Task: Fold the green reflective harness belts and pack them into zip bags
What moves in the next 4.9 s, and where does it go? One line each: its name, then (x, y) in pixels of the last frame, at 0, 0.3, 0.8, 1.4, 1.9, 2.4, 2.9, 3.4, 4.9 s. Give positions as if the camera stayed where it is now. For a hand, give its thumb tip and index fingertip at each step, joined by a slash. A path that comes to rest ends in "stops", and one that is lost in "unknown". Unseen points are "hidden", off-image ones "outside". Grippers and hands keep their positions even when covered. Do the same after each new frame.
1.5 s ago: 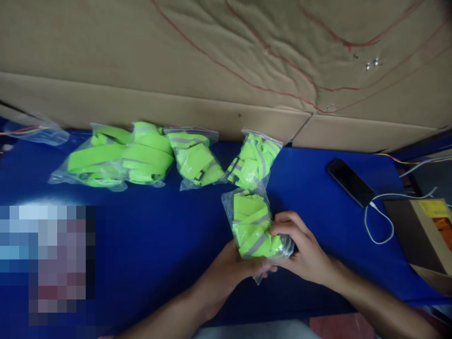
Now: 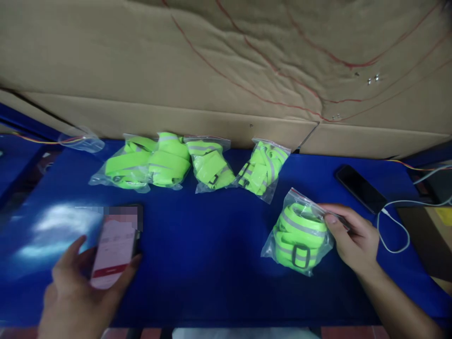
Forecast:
zip bag packed with green harness: (299, 235) (298, 234) (288, 234) (259, 275) (264, 271) (253, 276) (255, 284) (257, 289) (262, 292)
smartphone with lit timer screen: (117, 247) (168, 243) (150, 235) stops
left hand: (140, 257)/(81, 234) (188, 252)/(144, 230) (181, 244)/(148, 212) (250, 241)/(239, 213) (245, 226)/(246, 212) (247, 236)/(244, 249) (254, 241)/(252, 253) (256, 247)/(257, 255) (263, 258)/(266, 254)
right hand: (323, 217)/(317, 209) (321, 215)/(318, 204) (313, 222)/(306, 204) (278, 243)/(278, 242) (288, 238)/(290, 245) (281, 246)/(280, 242) (276, 247)/(277, 247) (272, 255)/(273, 251) (270, 253)/(269, 249)

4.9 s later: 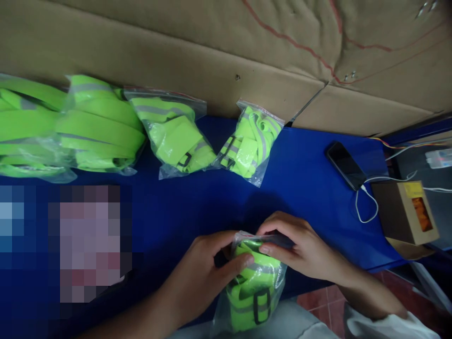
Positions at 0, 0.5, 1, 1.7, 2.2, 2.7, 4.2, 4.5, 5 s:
zip bag packed with green harness: (253, 286) (256, 297) (257, 300) (240, 227) (315, 157) (312, 150) stops
green reflective harness belt: (251, 141) (251, 141) (251, 141) (251, 141) (251, 141) (251, 141) (240, 224) (237, 209) (241, 201)
clear zip bag: (252, 142) (252, 142) (252, 142) (252, 142) (252, 142) (252, 142) (241, 230) (240, 208) (242, 209)
left hand: (254, 254)/(257, 246) (258, 261)/(265, 252) (261, 267)/(263, 262) (225, 232)/(216, 215) unknown
right hand: (261, 246)/(260, 241) (259, 250)/(259, 249) (253, 252)/(254, 249) (286, 226)/(278, 203) (335, 167)/(321, 168) (340, 162)/(339, 150) (273, 210)/(266, 185) (284, 205)/(273, 201) (257, 264)/(257, 263)

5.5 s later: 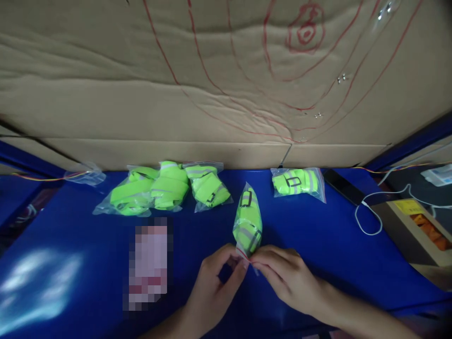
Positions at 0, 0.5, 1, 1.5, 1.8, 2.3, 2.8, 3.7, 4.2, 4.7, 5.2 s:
green reflective harness belt: (248, 221) (248, 223) (245, 223) (242, 222) (243, 223) (244, 224) (243, 224) (241, 226) (248, 240) (252, 228) (244, 222)
clear zip bag: (248, 225) (247, 226) (244, 226) (242, 226) (242, 228) (243, 229) (242, 228) (244, 233) (248, 240) (255, 230) (245, 223)
left hand: (249, 262)/(249, 269) (243, 264)/(246, 271) (244, 267)/(247, 275) (243, 269)/(249, 277) (243, 271)/(250, 277) (247, 272)/(248, 283) (250, 270)/(247, 279) (241, 274)/(238, 291) (208, 221)/(208, 218) (217, 224)/(221, 213) (212, 220)/(218, 210)
right hand: (258, 268)/(248, 267) (254, 270)/(249, 269) (251, 276)/(249, 267) (254, 270)/(253, 264) (255, 267)/(255, 266) (256, 268)/(254, 268) (255, 267)/(256, 272) (277, 234)/(276, 232) (270, 230)/(261, 228) (280, 222)/(275, 219) (277, 229)/(271, 213)

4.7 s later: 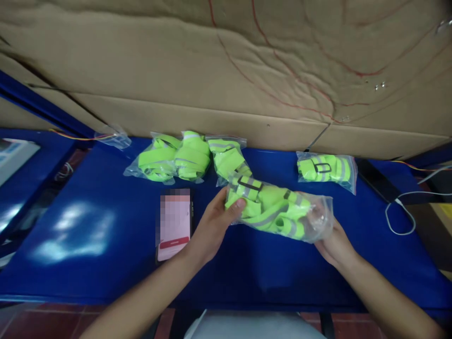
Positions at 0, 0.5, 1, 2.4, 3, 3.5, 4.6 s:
green reflective harness belt: (270, 208) (261, 201) (265, 204) (305, 197) (264, 235) (274, 224) (267, 221)
clear zip bag: (279, 210) (269, 201) (272, 205) (142, 181) (336, 167) (351, 162) (351, 162)
left hand: (244, 198)/(245, 188) (238, 194)/(241, 185) (245, 203)/(246, 186) (108, 172)/(114, 170) (333, 162)/(316, 151) (344, 166)/(334, 154) (243, 224)/(253, 208)
right hand: (307, 206)/(300, 202) (303, 213)/(296, 196) (295, 226)/(296, 214) (324, 193)/(312, 190) (278, 217)/(284, 224) (289, 209)/(296, 220) (284, 228)/(280, 205)

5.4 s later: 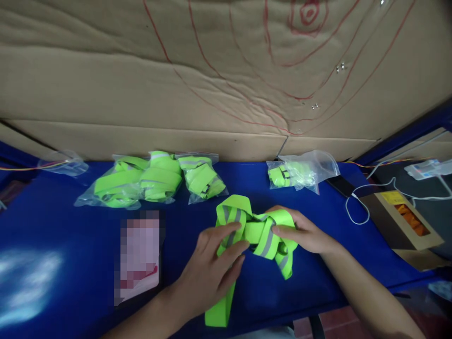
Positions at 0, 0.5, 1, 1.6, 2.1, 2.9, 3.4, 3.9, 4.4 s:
green reflective harness belt: (254, 235) (254, 234) (252, 235) (245, 233) (245, 226) (237, 232) (260, 229) (248, 250) (249, 256)
left hand: (233, 256)/(246, 246) (235, 246)/(236, 235) (228, 242)/(234, 221) (231, 241)/(233, 223) (222, 241)/(231, 238) (208, 218)/(212, 220) (222, 231)/(223, 225) (235, 251)/(241, 232) (236, 251)/(240, 241)
right hand: (272, 229)/(264, 220) (282, 214)/(270, 195) (265, 223)/(260, 214) (278, 230)/(264, 242) (249, 272)/(234, 257) (254, 248)/(253, 215) (272, 233)/(276, 209) (255, 269)/(257, 236) (253, 276)/(252, 241)

